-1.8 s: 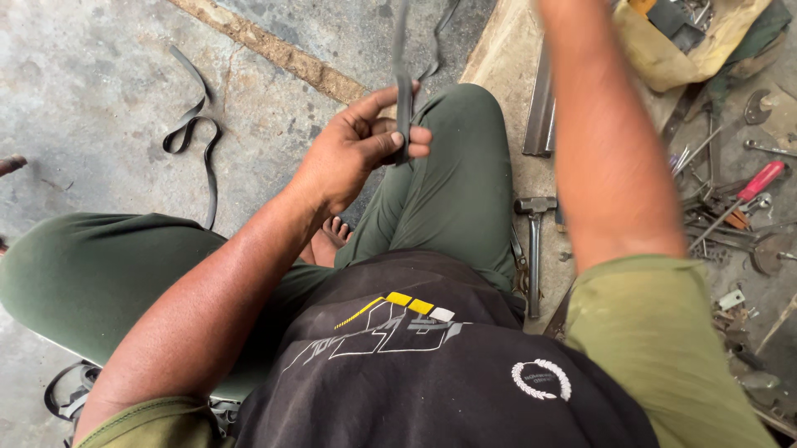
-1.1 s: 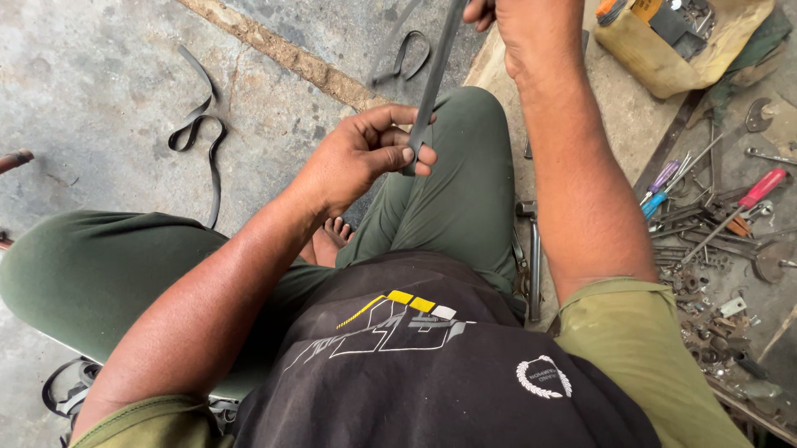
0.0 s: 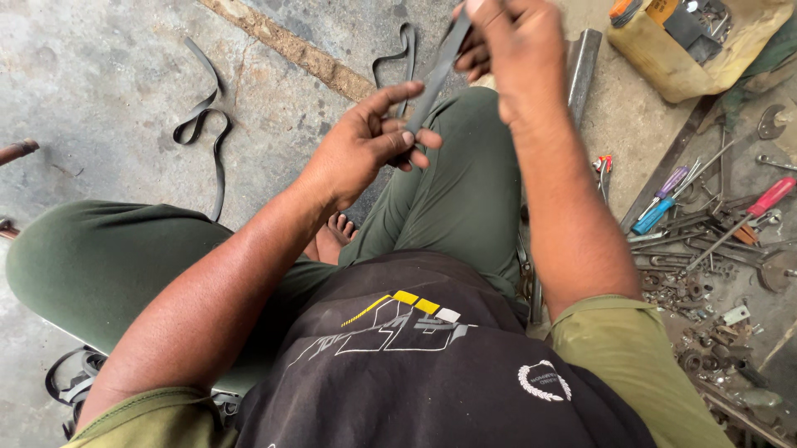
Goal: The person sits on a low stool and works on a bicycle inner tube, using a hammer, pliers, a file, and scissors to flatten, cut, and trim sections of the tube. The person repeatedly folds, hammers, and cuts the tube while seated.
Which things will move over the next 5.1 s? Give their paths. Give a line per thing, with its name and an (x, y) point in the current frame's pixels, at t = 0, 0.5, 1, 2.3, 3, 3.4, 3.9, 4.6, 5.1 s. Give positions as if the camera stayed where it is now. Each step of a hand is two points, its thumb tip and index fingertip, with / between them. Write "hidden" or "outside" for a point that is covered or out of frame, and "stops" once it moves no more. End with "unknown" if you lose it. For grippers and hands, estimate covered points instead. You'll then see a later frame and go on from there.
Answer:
grey rubber inner tube strip: (430, 90) (442, 93) (409, 101) (430, 84) (400, 81) (401, 90) (422, 85) (395, 92) (398, 88)
left hand: (406, 135)/(414, 85) (419, 147)/(441, 134) (398, 136)/(411, 69) (407, 145)/(431, 121) (394, 106)/(403, 76) (395, 109)/(398, 76) (404, 119)/(411, 123) (381, 81)/(405, 88) (399, 109)/(404, 65)

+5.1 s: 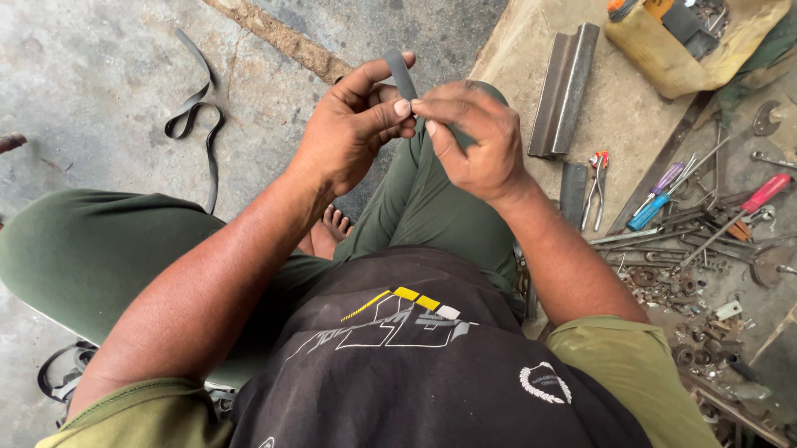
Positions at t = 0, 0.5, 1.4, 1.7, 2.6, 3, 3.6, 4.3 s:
grey rubber inner tube strip: (403, 82) (400, 77) (383, 87) (393, 92) (387, 97) (397, 103) (416, 105) (406, 95)
large brass-handled scissors: (528, 255) (528, 255) (528, 255) (528, 255) (528, 255) (534, 254) (537, 263) (485, 163)
steel hammer: (532, 280) (532, 280) (532, 280) (532, 280) (546, 229) (560, 229) stops
left hand: (404, 103)/(409, 59) (414, 114)/(397, 38) (403, 110)/(402, 69) (406, 117)/(402, 76) (394, 117)/(391, 81) (399, 124)/(396, 85) (427, 124)/(425, 95) (422, 116)/(415, 84)
right hand: (433, 117)/(421, 103) (422, 112)/(424, 111) (417, 122)/(419, 109) (428, 139)/(430, 112) (518, 269)/(526, 256) (522, 289)/(533, 267) (520, 288)/(534, 272) (442, 209)/(479, 170)

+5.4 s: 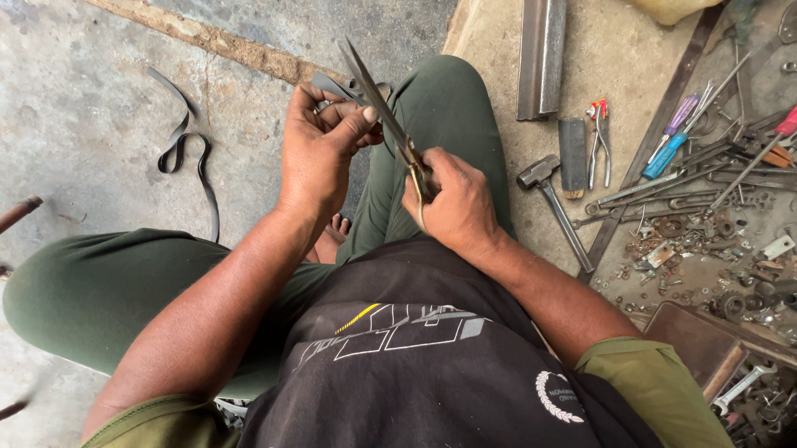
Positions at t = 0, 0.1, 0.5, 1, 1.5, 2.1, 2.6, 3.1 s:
grey rubber inner tube strip: (339, 90) (347, 93) (360, 96) (374, 102) (381, 110) (370, 105) (387, 114) (370, 106)
large brass-handled scissors: (408, 152) (413, 150) (528, 178) hidden hidden hidden hidden hidden
left hand: (366, 109)/(342, 96) (365, 108)/(349, 96) (351, 94)/(362, 108) (361, 101)/(376, 119) (361, 109)/(375, 132) (350, 103)/(367, 126) (369, 137)/(381, 95) (332, 83)/(322, 85)
right hand: (408, 182)/(422, 164) (419, 177)/(434, 162) (523, 207)/(546, 192) (470, 153)/(476, 126) (388, 129)/(381, 101) (376, 119)/(379, 114) (383, 117)/(391, 111) (374, 153)/(380, 109)

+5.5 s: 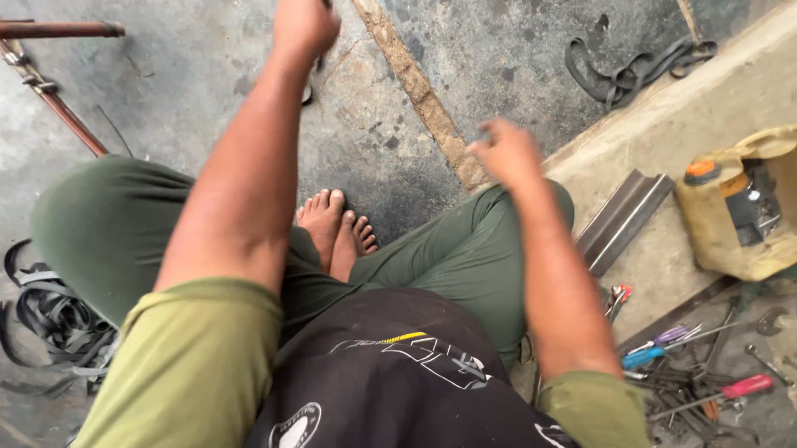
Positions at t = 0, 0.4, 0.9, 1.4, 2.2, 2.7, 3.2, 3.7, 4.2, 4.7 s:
dark rubber inner tube strip: (308, 92) (301, 67) (503, 121) (506, 166) (454, 184) (438, 104) (355, 171) (477, 192) (459, 163) (442, 139)
left hand: (329, 25)/(328, 22) (315, 52)/(317, 54) (497, 118)/(496, 119) (454, 154)/(465, 139) (291, 21)/(302, 13) outside outside (453, 179)/(451, 180) (394, 123)/(391, 123) (340, 83)/(337, 80)
right hand: (478, 151)/(490, 131) (456, 159)/(462, 144) (505, 106)/(491, 101) (489, 160)/(476, 162) (499, 147)/(492, 156) (642, 116)/(638, 117) (572, 142)/(571, 138) (451, 168)/(455, 159) (544, 173)/(544, 165) (606, 182)/(608, 174)

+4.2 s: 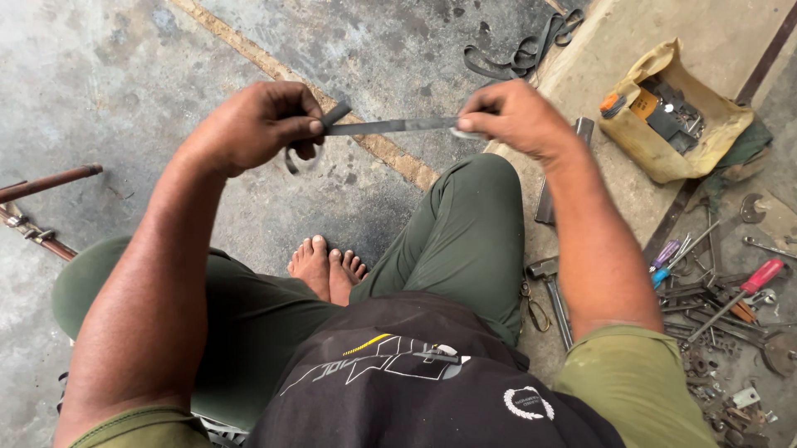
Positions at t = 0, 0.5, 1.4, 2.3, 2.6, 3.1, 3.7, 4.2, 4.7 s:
dark rubber inner tube strip: (374, 127) (356, 117) (382, 139) (391, 134) (392, 133) (394, 182) (379, 131) stops
left hand: (320, 124)/(320, 126) (272, 114)/(271, 114) (336, 84)/(382, 88) (385, 153)/(390, 102) (386, 152)/(389, 104) (379, 132)/(407, 165) (390, 148)/(393, 107) (403, 164)/(398, 105) (403, 165)/(394, 101)
right hand: (462, 127)/(460, 122) (519, 119)/(518, 113) (399, 203)/(394, 189) (394, 158)/(393, 127) (396, 154)/(397, 133) (392, 157)/(396, 151) (407, 162)/(408, 150) (410, 162)/(410, 160) (410, 166)/(411, 161)

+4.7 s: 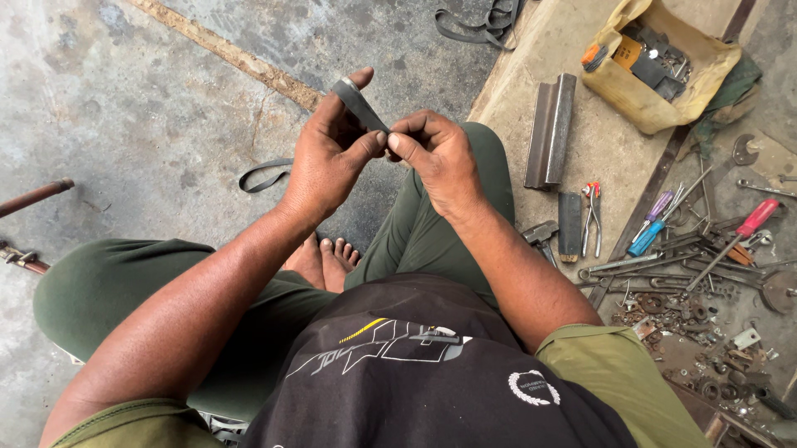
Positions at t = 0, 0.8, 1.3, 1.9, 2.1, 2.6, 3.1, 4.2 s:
dark rubber inner tube strip: (362, 107) (347, 122) (347, 109) (391, 136) (387, 136) (367, 114) (363, 116) (379, 146)
large brass-handled scissors: hidden (576, 267) (576, 267) (526, 261) (535, 251) (464, 172) (448, 169) (530, 236)
left hand: (384, 139)/(367, 70) (355, 143)/(353, 107) (342, 115)/(341, 82) (398, 155)/(391, 123) (397, 152)/(389, 123) (392, 142)/(380, 109) (389, 141)/(375, 120) (368, 120)/(372, 136)
right hand: (392, 139)/(393, 135) (376, 169)/(377, 144) (500, 196)/(505, 186) (525, 283)/(527, 269) (523, 277)/(538, 261) (432, 219)/(454, 183) (411, 220)/(435, 189) (530, 261)/(546, 250)

